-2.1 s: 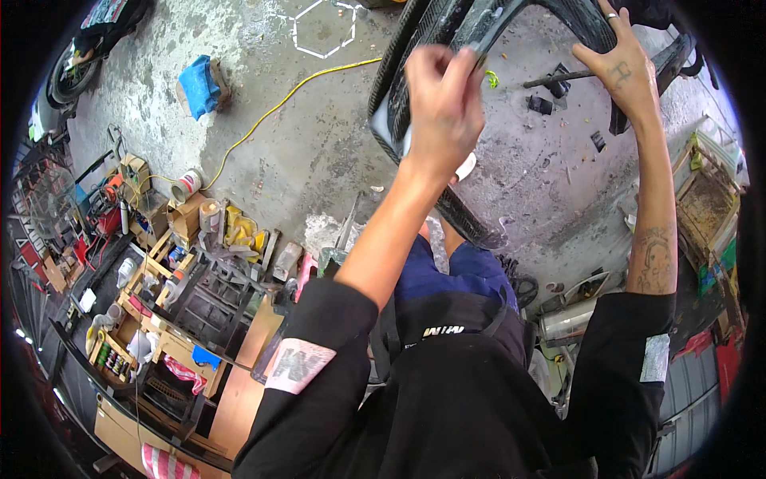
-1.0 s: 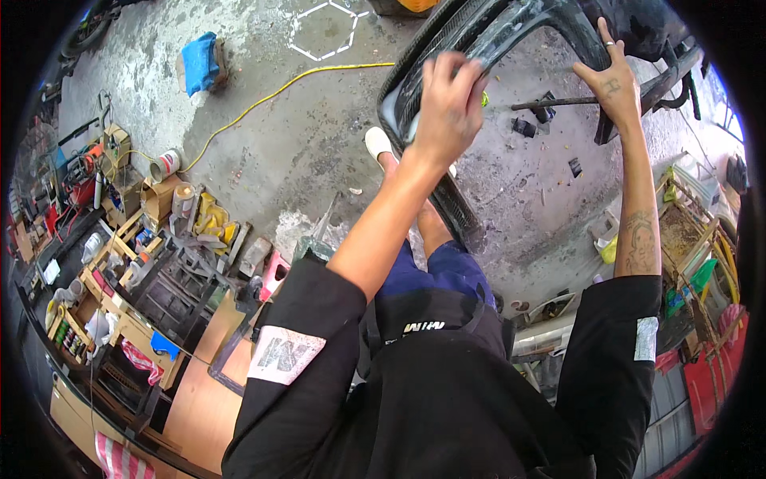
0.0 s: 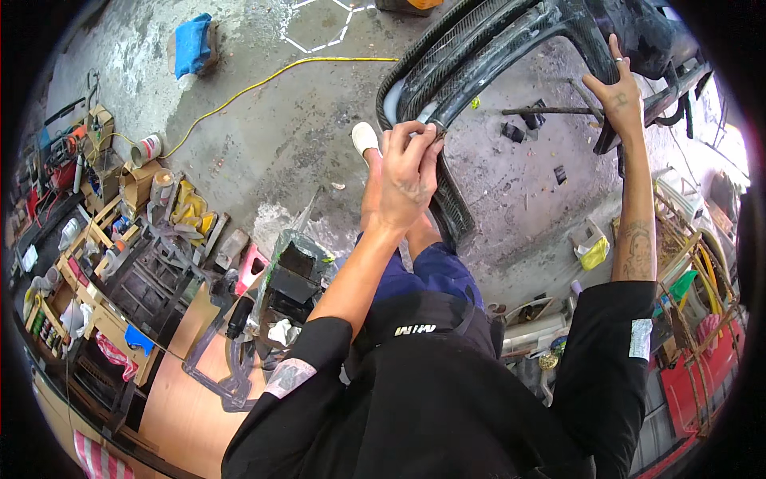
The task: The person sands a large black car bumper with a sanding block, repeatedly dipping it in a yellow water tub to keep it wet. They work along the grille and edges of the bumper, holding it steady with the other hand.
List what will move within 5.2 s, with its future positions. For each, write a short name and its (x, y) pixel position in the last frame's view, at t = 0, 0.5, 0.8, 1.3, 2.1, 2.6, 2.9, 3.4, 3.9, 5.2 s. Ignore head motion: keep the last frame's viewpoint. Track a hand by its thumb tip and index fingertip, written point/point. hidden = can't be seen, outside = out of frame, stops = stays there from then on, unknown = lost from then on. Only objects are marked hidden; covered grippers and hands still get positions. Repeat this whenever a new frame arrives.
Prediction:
large black car bumper: (527, 30) (519, 23) (521, 25) (512, 24) (523, 37) (510, 34) (516, 39) (511, 45) (510, 43) (501, 49)
dark sanding block: (429, 132) (446, 93) (437, 110) (435, 98) (428, 139) (443, 85) (408, 134) (429, 142) (435, 144) (437, 126)
left hand: (438, 143)/(436, 130) (456, 107)/(458, 93) (452, 123)/(452, 108) (453, 108)/(452, 92) (440, 144)/(438, 131) (444, 102)/(441, 86) (417, 135)/(402, 123) (440, 142)/(425, 126) (446, 151)/(429, 127) (444, 129)/(436, 119)

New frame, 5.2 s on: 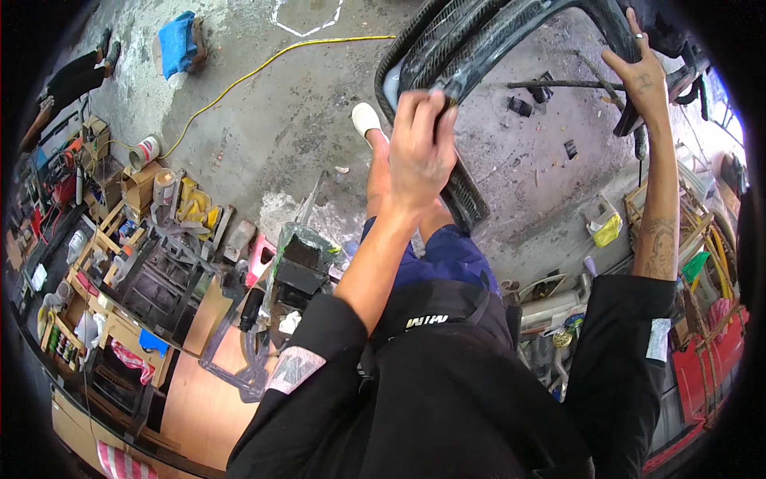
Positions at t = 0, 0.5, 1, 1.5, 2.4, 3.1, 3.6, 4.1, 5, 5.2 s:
large black car bumper: (509, 24) (504, 24) (522, 19) (509, 24) (518, 20) (532, 6) (563, 2) outside (583, 21) (587, 1)
dark sanding block: (442, 110) (448, 98) (440, 124) (447, 107) (473, 76) (480, 55) (464, 85) outside outside outside
left hand: (450, 113)/(441, 102) (454, 104)/(446, 91) (447, 133)/(439, 119) (455, 107)/(448, 94) (482, 87)/(484, 70) (490, 75)/(494, 56) (473, 99)/(479, 81) outside unknown
right hand: (606, 49)/(624, 11) (607, 49)/(621, 11) (610, 50)/(624, 11) (606, 52)/(622, 14) (611, 56)/(633, 18) (602, 51)/(627, 12) (607, 55)/(634, 16) (606, 61)/(638, 18) (615, 79)/(638, 30) (612, 69)/(638, 14)

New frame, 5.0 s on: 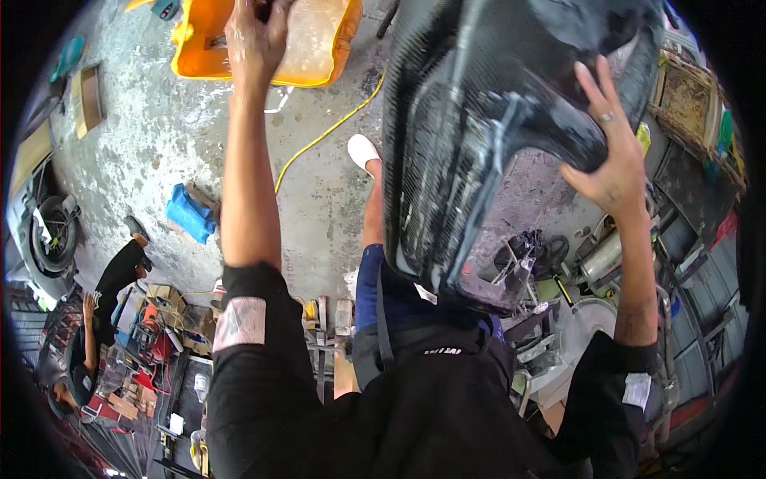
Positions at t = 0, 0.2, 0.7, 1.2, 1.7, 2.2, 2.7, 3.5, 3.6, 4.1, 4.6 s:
large black car bumper: (515, 102) (521, 104) (491, 79) (507, 45) (562, 12) (556, 26) (508, 34) (521, 62) (485, 64) (478, 86) (505, 60)
dark sanding block: (263, 12) (456, 113) (457, 192) (456, 194) (455, 237) (456, 244) (426, 296) (449, 271) (439, 284) (418, 300) (337, 334)
left hand: outside (482, 112)/(457, 76) (471, 197)/(469, 193) (475, 197)/(465, 191) (471, 241)/(464, 233) (480, 232)/(475, 224) (435, 289)/(423, 287) (459, 269)/(454, 269) (449, 279)/(441, 281) (428, 294)/(414, 289) (348, 329)/(333, 325)
right hand: (571, 156)/(581, 66) (565, 147)/(578, 62) (534, 120)/(544, 40) (533, 112)/(547, 33) (553, 117)/(570, 36) (564, 122)/(579, 39) (554, 113)/(566, 34) (561, 116)/(582, 51) (551, 109)/(563, 34) (557, 113)/(572, 44) (546, 118)/(559, 38)

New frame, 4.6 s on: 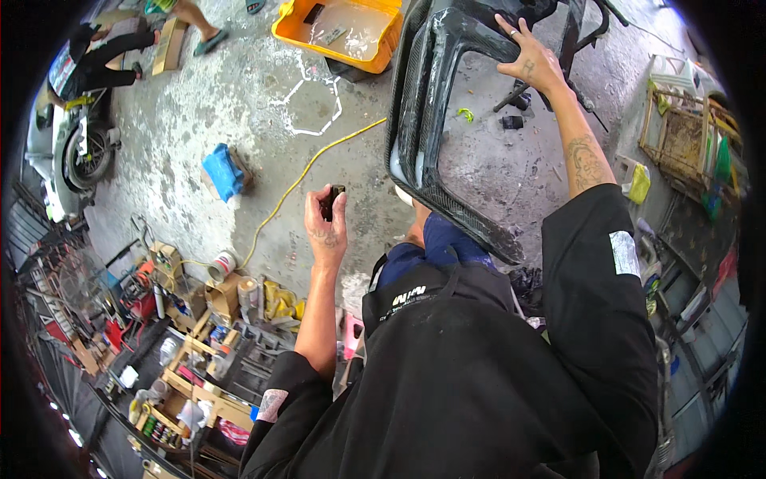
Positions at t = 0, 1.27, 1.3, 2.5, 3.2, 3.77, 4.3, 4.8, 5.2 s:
large black car bumper: (467, 26) outside outside outside outside (522, 18) stops
dark sanding block: (330, 201) (328, 35) (328, 33) outside outside outside (313, 45) (265, 58) (266, 66)
left hand: (342, 196)/(330, 193) (347, 16)/(349, 19) (344, 13)/(346, 17) outside outside outside (346, 32)/(343, 38) (290, 38)/(293, 43) (294, 47)/(294, 52)
right hand: (503, 66)/(496, 14) (492, 66)/(521, 50) (491, 61)/(524, 53) (522, 74)/(526, 74) (526, 94)/(533, 96) (480, 119)/(484, 128) (430, 200)/(451, 190) (431, 181)/(439, 180) (428, 185)/(436, 181)

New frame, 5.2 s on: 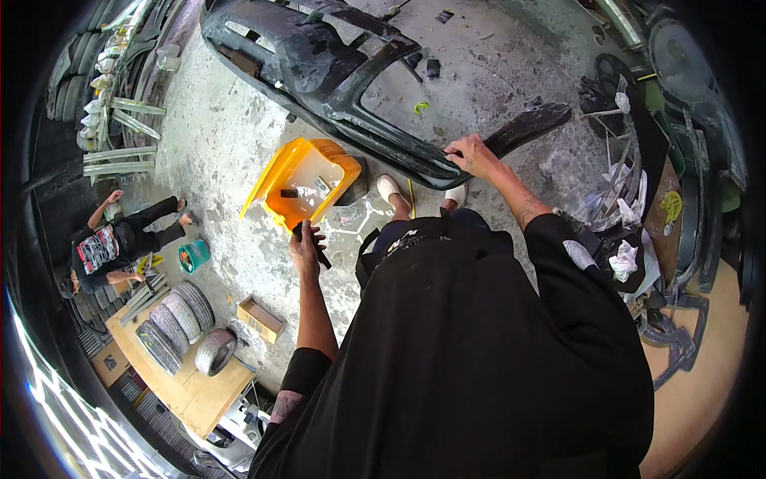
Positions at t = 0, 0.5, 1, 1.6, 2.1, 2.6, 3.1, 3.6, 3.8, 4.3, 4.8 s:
large black car bumper: (317, 62) (327, 67) (325, 67) (323, 68) (330, 88) (320, 70) stops
dark sanding block: (311, 244) (318, 240) (316, 237) (293, 219) (327, 181) (302, 167) (376, 142) (313, 271) (326, 301) (330, 247) (380, 198)
left hand: (305, 221)/(311, 222) (312, 216)/(319, 222) (312, 217)/(315, 219) (294, 200)/(299, 205) (329, 169)/(333, 171) (302, 159)/(313, 155) (383, 143)/(385, 136) (317, 265)/(315, 266) (330, 290)/(328, 290) (337, 235)/(333, 233) (392, 195)/(390, 192)
right hand: (448, 159)/(447, 151) (448, 158)/(448, 152) (445, 156)/(452, 154) (425, 145)/(436, 135) (433, 148)/(452, 147) (412, 126)/(419, 118) (408, 141)/(420, 123) (411, 141)/(416, 115) (424, 146)/(425, 120) (450, 186)/(455, 156) (409, 191)/(406, 188)

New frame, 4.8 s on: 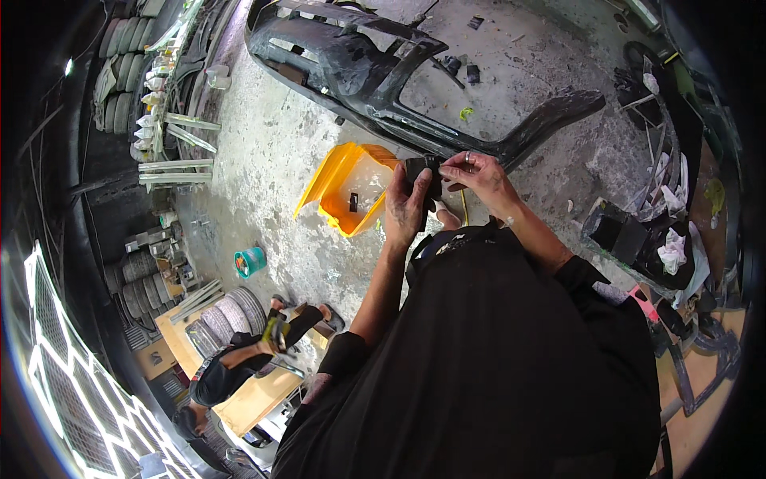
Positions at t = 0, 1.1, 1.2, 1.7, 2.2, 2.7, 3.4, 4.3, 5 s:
dark sanding block: (418, 177) (439, 186) (437, 190) (423, 184) (436, 189) (429, 187) (408, 178) (404, 179) (397, 180)
black sandpaper sheet with yellow backing: (431, 175) (449, 181) (448, 184) (446, 171) (452, 169) (450, 170) (445, 160) (450, 181) (442, 177)
left hand: (428, 172)/(427, 172) (433, 178)/(439, 164) (433, 178)/(446, 169) (440, 188)/(433, 173) (460, 201)/(446, 174) (457, 207)/(443, 175) (445, 188)/(436, 172) (428, 177)/(429, 177) (422, 174)/(423, 173)
right hand: (445, 171)/(443, 169) (460, 176)/(462, 173) (457, 179)/(459, 177) (466, 165)/(470, 158) (468, 180)/(467, 170) (467, 177)/(462, 168) (459, 178)/(453, 166) (474, 155)/(462, 153) (469, 154)/(467, 162)

